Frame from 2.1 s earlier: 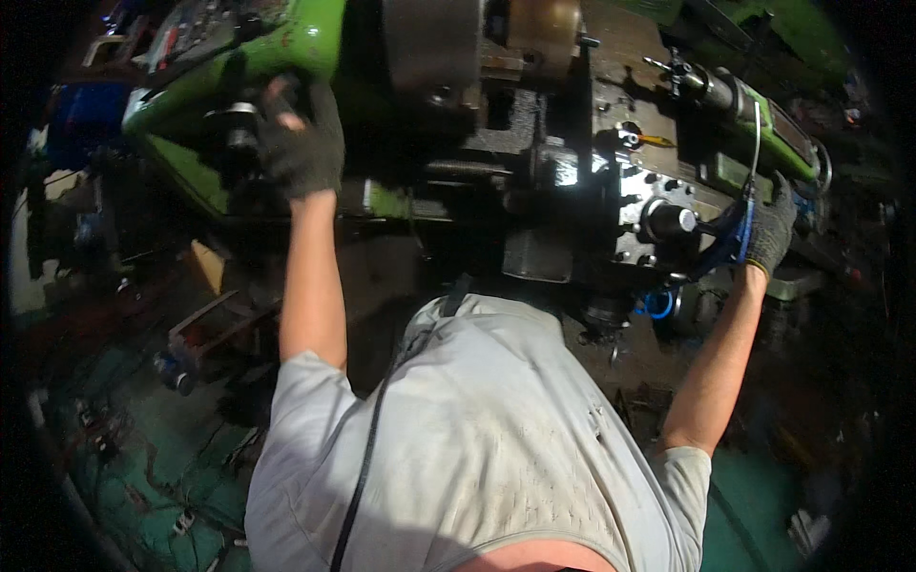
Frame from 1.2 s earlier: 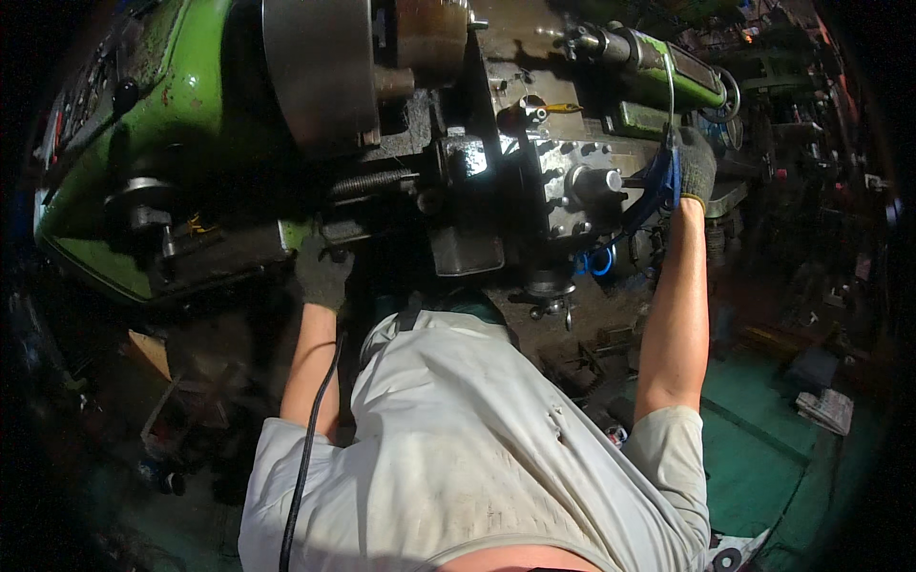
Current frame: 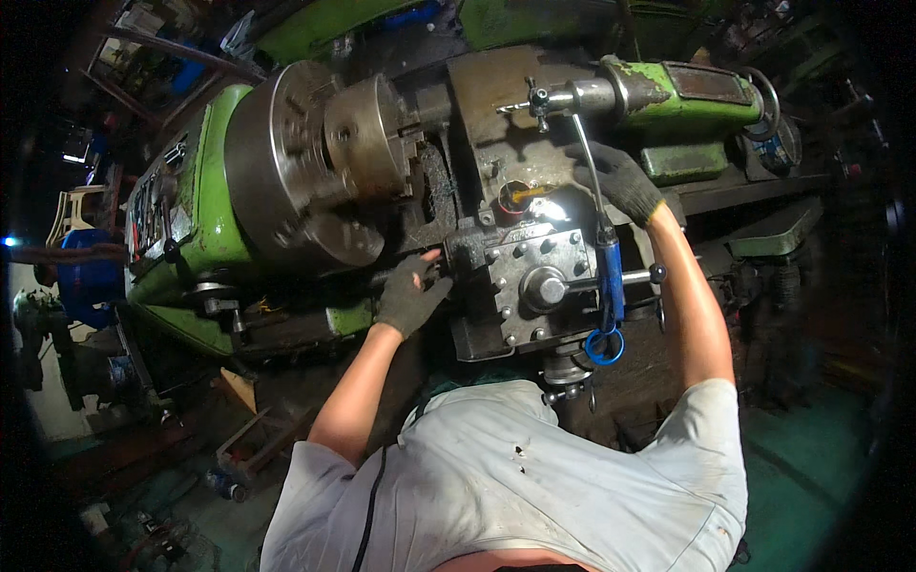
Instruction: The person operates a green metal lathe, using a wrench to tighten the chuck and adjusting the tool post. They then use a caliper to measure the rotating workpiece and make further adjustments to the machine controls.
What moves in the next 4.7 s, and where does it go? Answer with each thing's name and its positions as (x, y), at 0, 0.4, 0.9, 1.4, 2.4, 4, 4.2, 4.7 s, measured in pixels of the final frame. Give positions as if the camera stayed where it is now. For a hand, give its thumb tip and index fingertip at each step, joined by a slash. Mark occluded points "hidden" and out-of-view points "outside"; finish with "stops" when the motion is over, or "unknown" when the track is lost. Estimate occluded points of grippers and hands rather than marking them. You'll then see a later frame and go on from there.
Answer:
yellow-handled brush: (532, 192) (532, 192) (533, 184) (534, 177) (527, 174) stops
left hand: (443, 284)/(435, 253) (478, 228)/(485, 196) (522, 220)/(509, 188) (528, 201)/(519, 170) (525, 206)/(513, 172) (447, 267)/(448, 242) (384, 309)/(382, 291) (226, 196)/(212, 182)
right hand: (577, 171)/(572, 151) (533, 178)/(502, 140) (533, 184)/(528, 164) (583, 210)/(570, 196) (555, 198)/(557, 179) (574, 194)/(570, 179) (575, 189)/(566, 177) (574, 166)/(567, 155)

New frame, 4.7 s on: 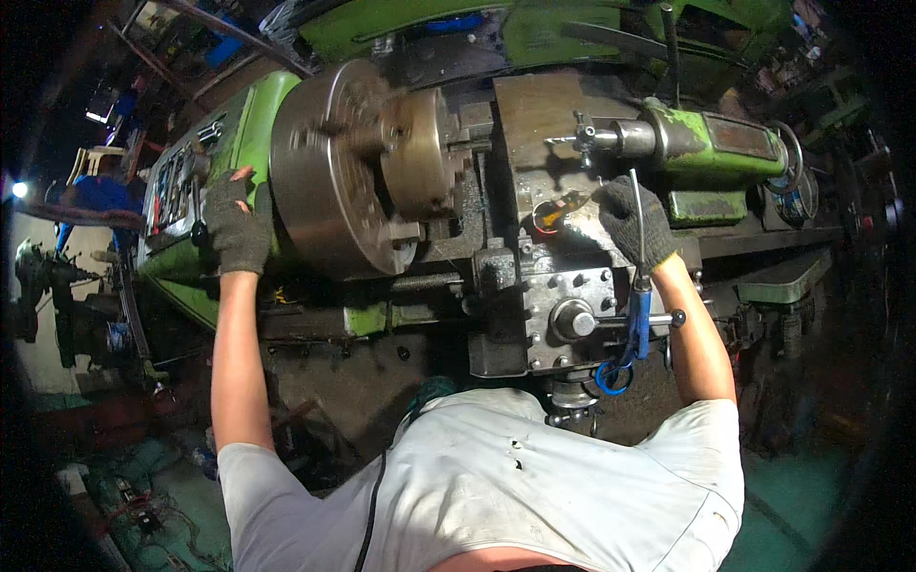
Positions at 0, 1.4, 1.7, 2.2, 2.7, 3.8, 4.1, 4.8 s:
right hand: (608, 207)/(603, 195) (511, 162)/(508, 149) (502, 166)/(498, 155) (508, 163)/(504, 154) (516, 165)/(512, 155) (516, 162)/(502, 151) (531, 164)/(524, 154) (521, 165)/(507, 151)

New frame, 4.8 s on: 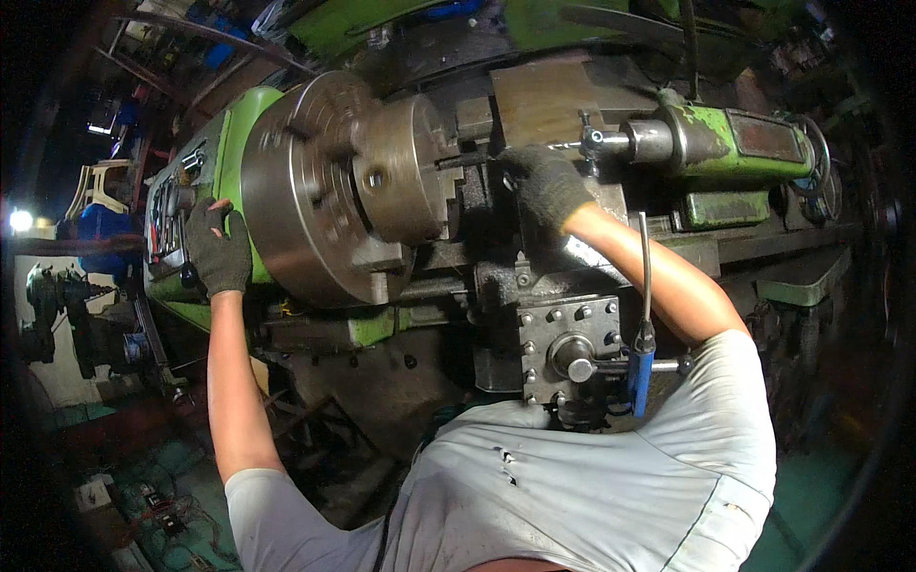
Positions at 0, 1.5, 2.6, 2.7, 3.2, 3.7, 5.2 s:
small red-rimmed oil can: hidden hidden (552, 221) (551, 222) (527, 197) (511, 182) (501, 187)
yellow-handled brush: hidden hidden (565, 215) (565, 215) (544, 180) (520, 158) (512, 164)
thin metal wire hook: (490, 157) (515, 146) hidden hidden hidden hidden hidden
left hand: (232, 214)/(224, 201) (384, 330)/(386, 319) (553, 233)/(548, 195) (550, 233)/(546, 195) (546, 212)/(520, 176) (534, 188)/(506, 164) (510, 192)/(495, 172)
right hand: (519, 173)/(503, 157) (557, 159)/(553, 140) (601, 245)/(579, 230) (599, 244)/(575, 229) (597, 213)/(589, 194) (577, 179)/(573, 164) (535, 169)/(533, 157)

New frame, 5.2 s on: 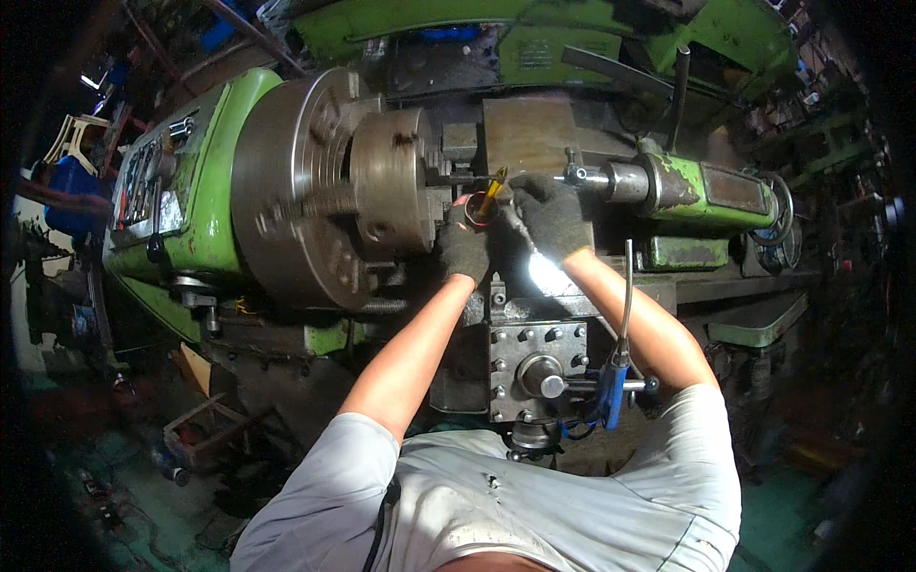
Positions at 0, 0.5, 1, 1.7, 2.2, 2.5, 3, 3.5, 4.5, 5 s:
small red-rimmed oil can: (479, 210) (504, 224) (498, 238) (515, 239) (519, 238) (515, 234) (518, 233) (514, 232) (523, 221) (524, 221)
yellow-handled brush: (492, 190) (519, 197) (525, 212) (525, 239) (526, 239) (523, 236) (534, 228) (545, 221) (536, 216) (528, 224)
left hand: (486, 217)/(474, 195) (482, 234)/(492, 207) (495, 249)/(502, 224) (513, 262)/(511, 218) (503, 251)/(516, 217) (499, 244)/(510, 216) (496, 247)/(508, 215) (520, 255)/(511, 215) (512, 239)/(515, 200) (514, 239)/(513, 201)
right hand: (518, 197)/(518, 185) (548, 243)/(536, 225) (519, 258)/(504, 243) (540, 238)/(540, 224) (546, 253)/(531, 238) (553, 249)/(536, 232) (540, 243)/(537, 221) (577, 216)/(575, 212) (564, 243)/(554, 218) (551, 238)/(546, 219)

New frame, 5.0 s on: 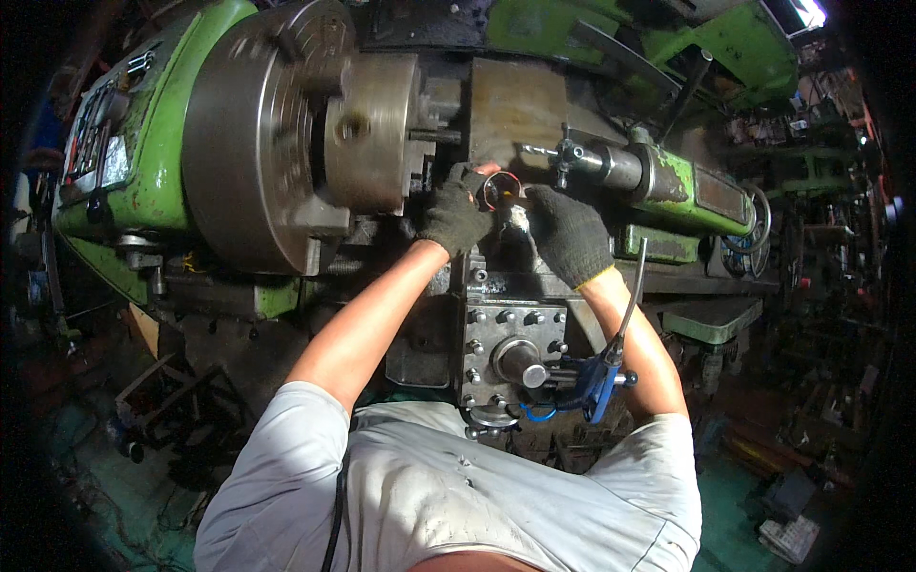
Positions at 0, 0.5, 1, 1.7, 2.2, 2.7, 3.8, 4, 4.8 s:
small red-rimmed oil can: (502, 190) (511, 177) (521, 161) stops
yellow-handled brush: (511, 196) (557, 183) (576, 158) (555, 142) (558, 149) (551, 166) (567, 144) (553, 135) (557, 127)
left hand: (489, 208)/(494, 168) (518, 200)/(507, 163) (530, 186)/(517, 145) (526, 178)/(510, 142) (522, 178)/(511, 143) (523, 183)/(512, 150) (522, 180)/(515, 144) (515, 182)/(507, 142) (511, 180)/(505, 140)
right hand: (535, 213)/(531, 193) (587, 202)/(582, 184) (608, 177)/(607, 161) (588, 156)/(584, 140) (592, 163)/(589, 139) (588, 195)/(582, 167) (611, 158)/(605, 138) (596, 145)/(587, 128) (586, 106)/(584, 101)

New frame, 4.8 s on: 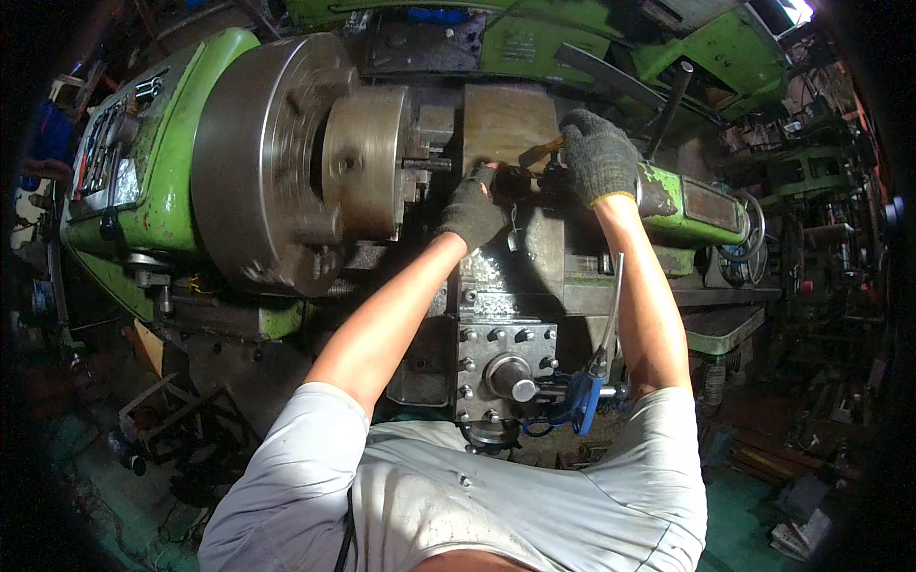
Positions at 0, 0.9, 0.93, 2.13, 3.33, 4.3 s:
small red-rimmed oil can: (508, 183) (501, 195) (499, 196) (508, 177) (487, 242) hidden
yellow-handled brush: (544, 149) (523, 190) (521, 191) (540, 164) (507, 244) hidden
left hand: (502, 202)/(496, 164) (507, 213)/(501, 177) (507, 213)/(500, 178) (511, 195)/(500, 163) (463, 250)/(483, 220) (437, 272)/(444, 251)
right hand: (569, 127)/(568, 122) (557, 210)/(546, 187) (552, 211)/(541, 189) (575, 181)/(569, 153) (572, 267)/(586, 223) (446, 454)/(456, 453)

